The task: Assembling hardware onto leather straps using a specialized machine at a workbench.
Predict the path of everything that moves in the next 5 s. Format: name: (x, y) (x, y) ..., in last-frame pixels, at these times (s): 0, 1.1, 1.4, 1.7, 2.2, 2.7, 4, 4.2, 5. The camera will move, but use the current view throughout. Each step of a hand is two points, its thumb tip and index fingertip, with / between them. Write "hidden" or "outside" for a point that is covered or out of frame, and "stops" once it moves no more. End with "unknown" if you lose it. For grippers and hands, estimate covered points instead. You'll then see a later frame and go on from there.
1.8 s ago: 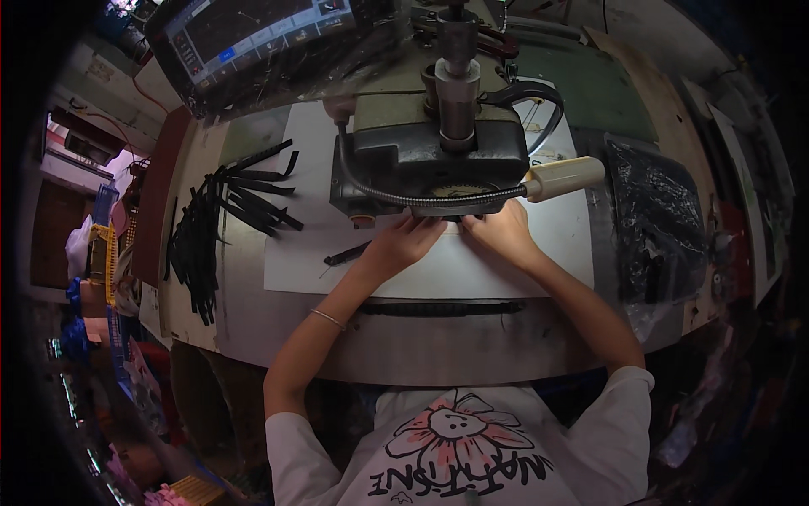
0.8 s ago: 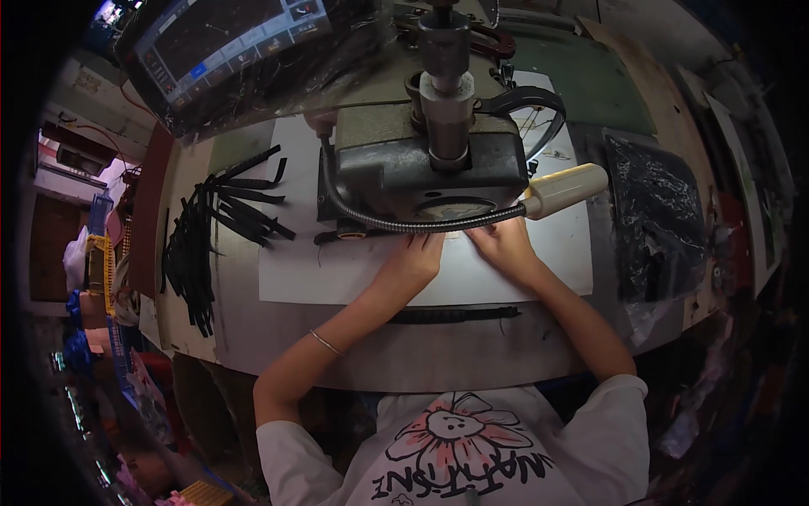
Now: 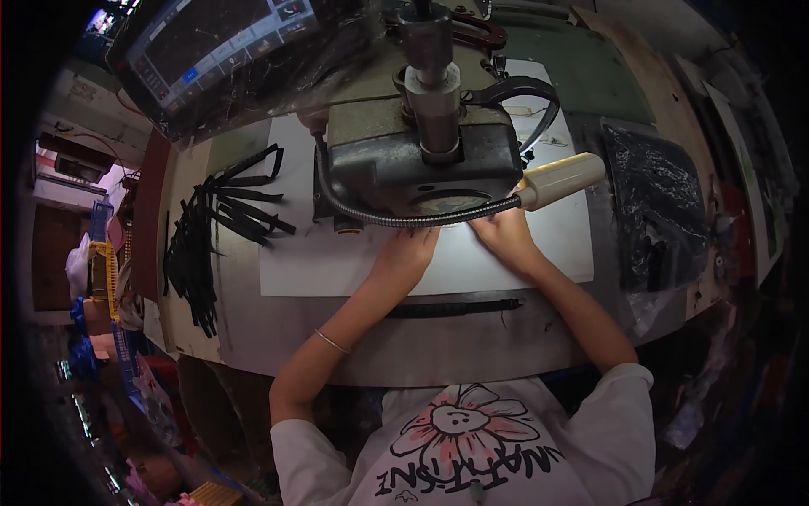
black leather strap: (411, 225) (425, 239) (401, 253) (383, 319) (373, 287) stops
black leather strap: hidden hidden hidden hidden (247, 231) (264, 250) (394, 249) (383, 247) (381, 253)
small black buckle: hidden hidden hidden hidden hidden hidden (466, 261) (465, 273) (478, 245)
left hand: (417, 244)/(437, 214) (443, 238)/(435, 225) (422, 251)/(415, 238) (414, 310)/(409, 295) (252, 243)/(248, 231) (277, 245)/(275, 239) (447, 274)/(461, 265) (452, 272)/(457, 263) (458, 251)/(450, 246)
right hand: (465, 213)/(470, 207) (463, 221)/(457, 229) (474, 243)/(474, 242) (493, 298)/(485, 291) (504, 261)/(498, 254) (518, 180)/(523, 168) (472, 263)/(465, 259) (473, 271)/(470, 272) (481, 253)/(491, 253)

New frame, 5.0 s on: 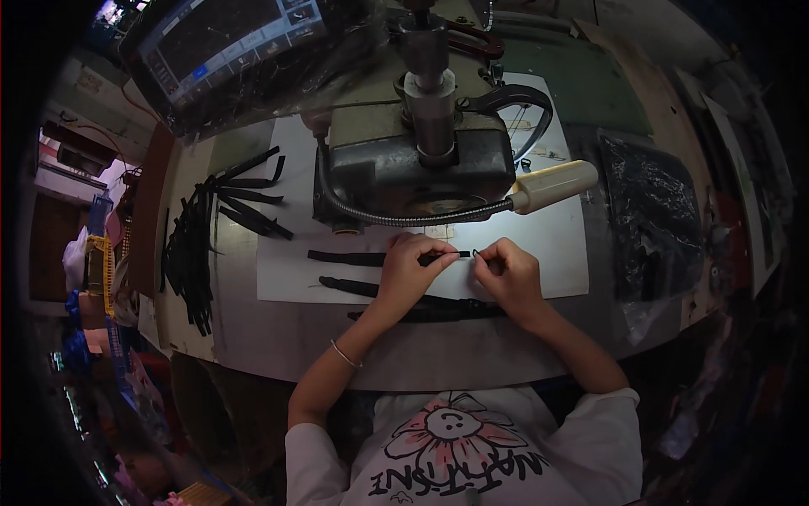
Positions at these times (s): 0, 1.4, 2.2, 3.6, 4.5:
black leather strap: (378, 258) (378, 266) (379, 271) (370, 269) (377, 229)
small black buckle: (474, 253) (467, 250) (466, 251) (452, 261) hidden
left hand: (454, 258)/(446, 254) (455, 259)/(450, 255) (458, 261)/(453, 257) (446, 270)/(443, 259) (421, 241)/(438, 222)
right hand: (477, 260)/(486, 260) (473, 257)/(480, 256) (468, 260)/(477, 256) (458, 269)/(459, 263) (452, 211)/(456, 203)

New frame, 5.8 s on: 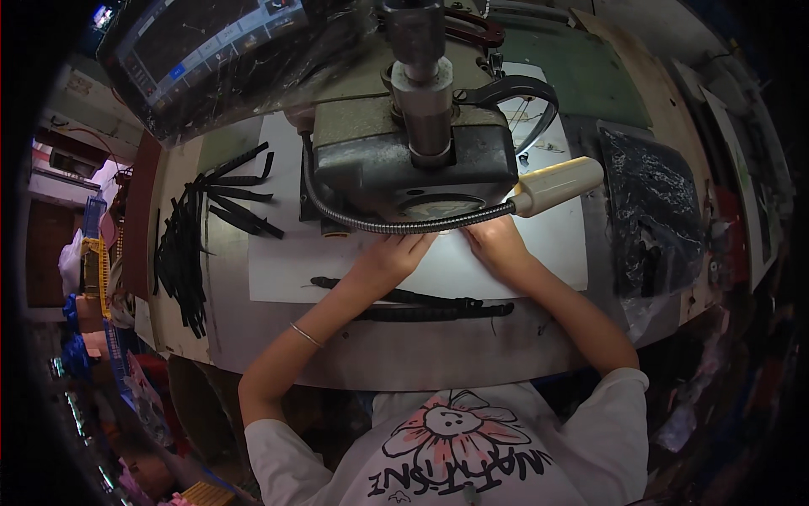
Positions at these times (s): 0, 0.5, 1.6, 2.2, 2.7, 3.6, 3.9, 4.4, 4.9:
black leather strap: (394, 231) hidden (389, 221) (369, 272) (373, 262) stops
small black buckle: hidden hidden hidden hidden hidden hidden (481, 241) (464, 250) (464, 248)
left hand: (414, 249)/(432, 225) (416, 253)/(434, 223) (447, 262)/(460, 249) (367, 311)/(377, 323) (298, 258)/(300, 259) (454, 274)/(447, 258) (456, 253)/(448, 251) stops
right hand: (464, 230)/(456, 220) (468, 230)/(457, 217) (461, 221)/(468, 209) (340, 223)/(353, 214) (430, 262)/(440, 258) (524, 160)/(524, 155) (484, 241)/(493, 245) (470, 258)/(477, 253) (469, 261)/(474, 252)

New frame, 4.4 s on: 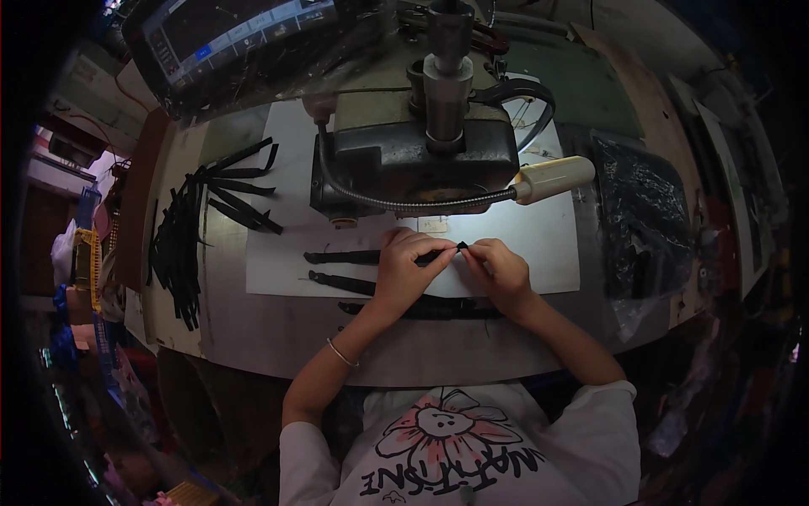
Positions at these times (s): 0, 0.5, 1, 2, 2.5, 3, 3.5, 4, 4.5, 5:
black leather strap: (374, 257) (372, 257) (372, 258) (369, 258) (363, 248) (355, 239) (347, 243) (349, 242) (354, 238) (381, 221)
small black buckle: (461, 248) (461, 246) (459, 247) (453, 260) (457, 222) hidden hidden hidden hidden hidden
left hand: (450, 253)/(446, 249) (451, 255)/(449, 249) (452, 257)/(445, 253) (447, 267)/(442, 258) (417, 245)/(430, 231) (404, 235)/(430, 213) (395, 235)/(429, 215) (395, 237)/(437, 218) (412, 235)/(433, 216) (415, 239)/(438, 218)
right hand: (466, 255)/(474, 251) (465, 259)/(470, 250) (466, 257)/(469, 247) (459, 267)/(461, 257) (454, 224)/(463, 230) (441, 209)/(445, 191) (444, 213)/(461, 205) (445, 213)/(454, 198) (454, 222)/(458, 216) (453, 223)/(456, 216)

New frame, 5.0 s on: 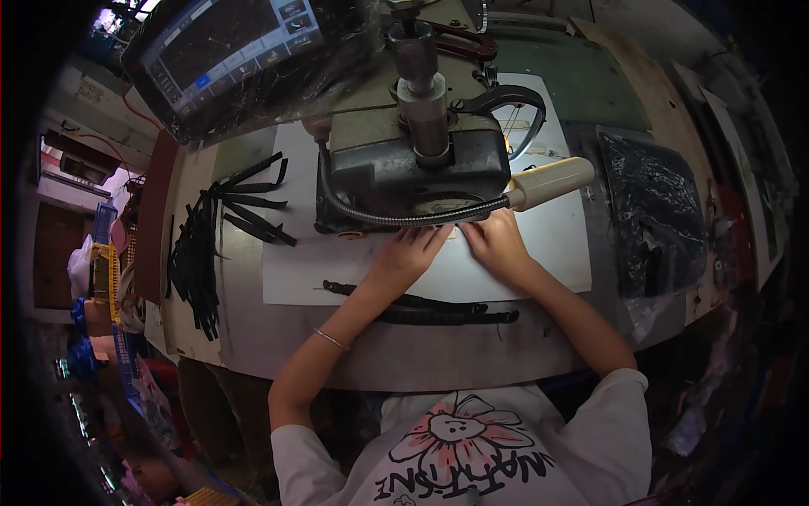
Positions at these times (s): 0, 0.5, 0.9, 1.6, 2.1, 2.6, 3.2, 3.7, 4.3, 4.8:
black leather strap: (392, 229) (388, 229) (383, 229) (384, 226) (384, 229) (388, 230) (413, 234) (373, 330) (434, 309) (434, 309)
black leather strap: (248, 228) (248, 228) (248, 228) (248, 228) (248, 228) (248, 228) (248, 228) (248, 228) (240, 233) (235, 250)
small black buckle: hidden hidden hidden hidden (318, 226) (320, 226) (332, 228) (329, 290) stops
small black buckle: hidden hidden hidden hidden hidden hidden (478, 228) (485, 290) stops
left hand: (427, 245)/(448, 224) (427, 248)/(448, 224) (419, 249)/(442, 224) (418, 252)/(437, 223) (416, 253)/(439, 226) (533, 491)/outside (406, 235)/(395, 216) (400, 311)/(400, 289) (265, 247)/(263, 241) (262, 237)/(263, 229)
right hand: (463, 228)/(466, 221) (476, 203)/(470, 192) (472, 235)/(468, 220) (473, 235)/(468, 218) (471, 237)/(468, 220) (470, 230)/(468, 213) (479, 212)/(478, 224) (495, 285)/(493, 280) (517, 235)/(513, 232) (520, 169)/(519, 161)

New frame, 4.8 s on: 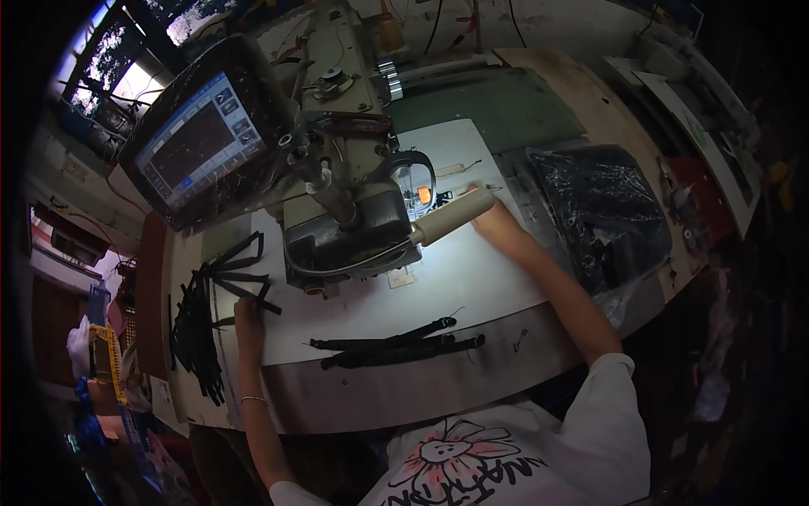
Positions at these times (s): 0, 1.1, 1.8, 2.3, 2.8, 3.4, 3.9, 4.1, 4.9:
black leather strap: (230, 321) (357, 313) (363, 312) (371, 310) (359, 313) stops
small black buckle: hidden (431, 284) (416, 317) (416, 315) (433, 286) (435, 281) (431, 284) stops
left hand: (253, 308)/(253, 301) (425, 287)/(423, 287) (378, 324)/(367, 306) (405, 317)/(396, 303) (426, 290)/(420, 289) (425, 291)/(421, 286) (424, 293)/(420, 290) (425, 292)/(420, 288) (425, 297)/(416, 294)
right hand: (465, 208)/(463, 201) (438, 281)/(432, 280) (425, 319)/(426, 312) (426, 314)/(427, 307) (439, 288)/(441, 287) (439, 287)/(447, 284) (436, 293)/(443, 290) (434, 295)/(439, 291) (438, 290)/(438, 284)

